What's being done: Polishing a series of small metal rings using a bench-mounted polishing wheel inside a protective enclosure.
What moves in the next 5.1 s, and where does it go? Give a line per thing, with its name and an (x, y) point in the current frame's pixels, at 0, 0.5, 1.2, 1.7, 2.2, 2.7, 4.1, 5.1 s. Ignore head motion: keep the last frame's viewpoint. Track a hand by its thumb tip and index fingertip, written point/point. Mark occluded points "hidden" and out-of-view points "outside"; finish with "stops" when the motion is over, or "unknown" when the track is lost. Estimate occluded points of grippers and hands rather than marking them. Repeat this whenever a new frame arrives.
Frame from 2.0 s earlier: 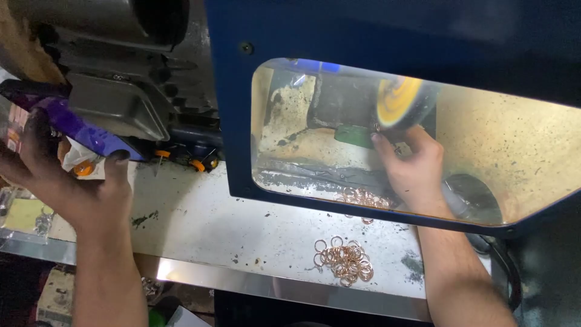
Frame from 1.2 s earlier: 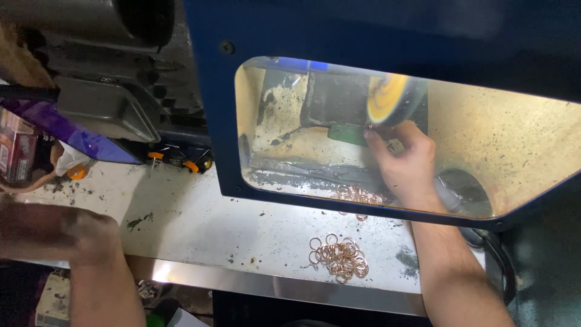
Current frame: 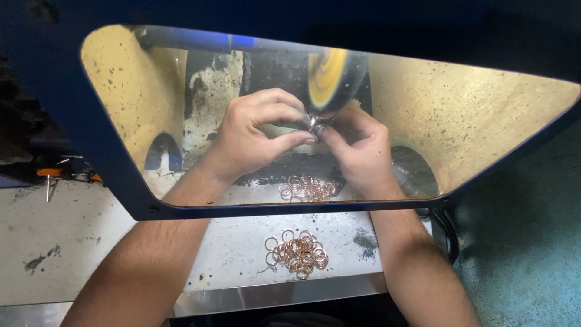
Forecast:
left hand: (315, 132)/(311, 125) (306, 131)/(308, 128) (306, 133)/(310, 128) (306, 130)/(307, 125) (307, 129)/(307, 124) (305, 125)/(307, 121) (312, 124)/(315, 123) (321, 129)/(316, 128)
right hand: (316, 122)/(315, 116) (313, 129)/(314, 121) (313, 127)/(320, 121) (313, 130)/(319, 125) (314, 127)/(318, 122) (315, 126)/(316, 114) (317, 131)/(321, 123) (322, 126)/(328, 118)

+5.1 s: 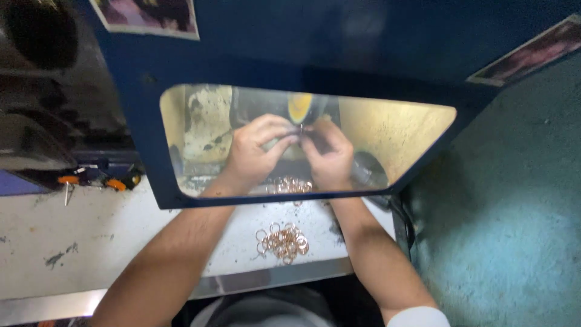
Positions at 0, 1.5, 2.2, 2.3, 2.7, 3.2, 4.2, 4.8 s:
left hand: (299, 136)/(296, 135) (297, 132)/(299, 125) (293, 136)/(296, 127) (293, 135)/(297, 128) (294, 136)/(298, 126) (292, 136)/(299, 128) stops

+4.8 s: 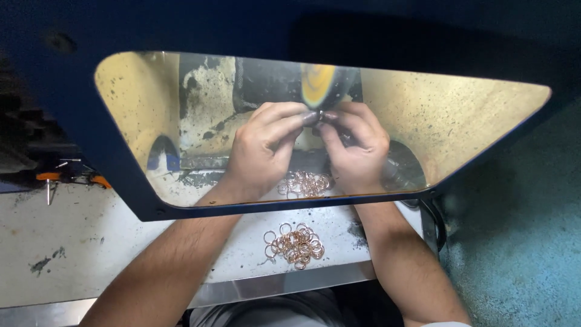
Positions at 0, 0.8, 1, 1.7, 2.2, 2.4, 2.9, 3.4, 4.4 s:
small rose-gold ring: (320, 116) (316, 116) (315, 115) (316, 116) (318, 116) (314, 115) (315, 135) (311, 111) (318, 116)
left hand: (302, 124)/(316, 120) (299, 124)/(309, 123) (295, 122)/(309, 123) (295, 120)/(312, 121) (296, 122)/(311, 122) (295, 120)/(310, 120) (309, 135)/(313, 129) (307, 110)/(311, 109) (311, 126)/(313, 121)
right hand: (320, 118)/(323, 114) (314, 115)/(317, 113) (314, 114)/(318, 114) (318, 115)/(319, 114) (320, 117)/(322, 117) (316, 114)/(318, 115) (322, 136)/(320, 130) (314, 111)/(308, 120) (318, 119)/(320, 117)

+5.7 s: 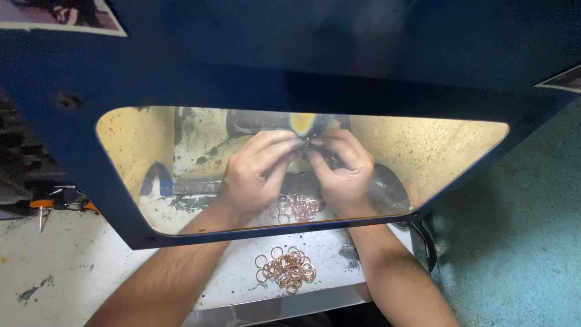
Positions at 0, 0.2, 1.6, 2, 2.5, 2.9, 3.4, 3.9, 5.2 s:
left hand: (295, 149)/(305, 147) (296, 148)/(303, 146) (290, 147)/(304, 148) (290, 149)/(305, 150) (290, 148)/(303, 147) (290, 149)/(303, 147) (290, 150)/(304, 150) (290, 148)/(306, 147) (297, 137)/(297, 134)
right hand: (308, 144)/(311, 143) (308, 142)/(310, 142) (308, 143)/(312, 141) (310, 146)/(312, 142) (310, 143)/(311, 140) (308, 141)/(310, 141) (311, 147)/(311, 143) (310, 142)/(311, 141) (304, 138)/(299, 139)

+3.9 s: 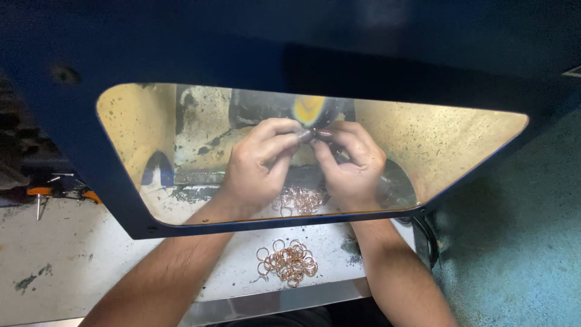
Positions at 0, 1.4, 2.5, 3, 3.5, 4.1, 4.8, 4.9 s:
left hand: (295, 140)/(311, 139) (302, 129)/(303, 126) (278, 130)/(273, 131) unknown
right hand: (315, 134)/(316, 133) (309, 130)/(303, 132) outside outside (333, 271)/(328, 257) (260, 261)/(266, 250) (255, 252)/(249, 241) (262, 250)/(246, 239)

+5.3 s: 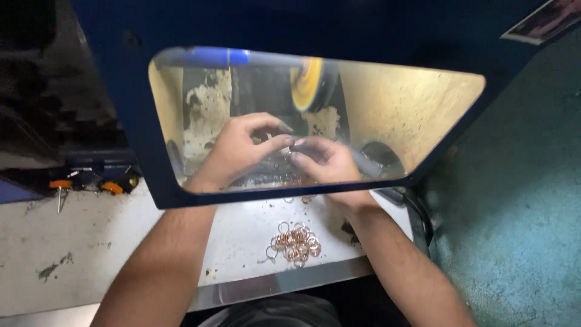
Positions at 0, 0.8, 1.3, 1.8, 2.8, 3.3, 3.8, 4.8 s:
small rose-gold ring: (288, 152) (278, 124) (277, 123) (275, 120) (291, 128) (300, 140) (298, 137) (300, 117)
left hand: (293, 140)/(292, 132) (279, 131)/(279, 125) (276, 130)/(278, 126) (272, 126)/(275, 120) (289, 134)/(289, 133) (294, 145)/(299, 142) (288, 138)/(296, 135) (297, 116)/(299, 113)
right hand: (290, 155)/(291, 142) (305, 140)/(302, 124) (284, 145)/(296, 129) (291, 133)/(300, 128) (300, 134)/(298, 123) (301, 128)/(299, 130) (300, 135)/(297, 130) (297, 118)/(297, 112)

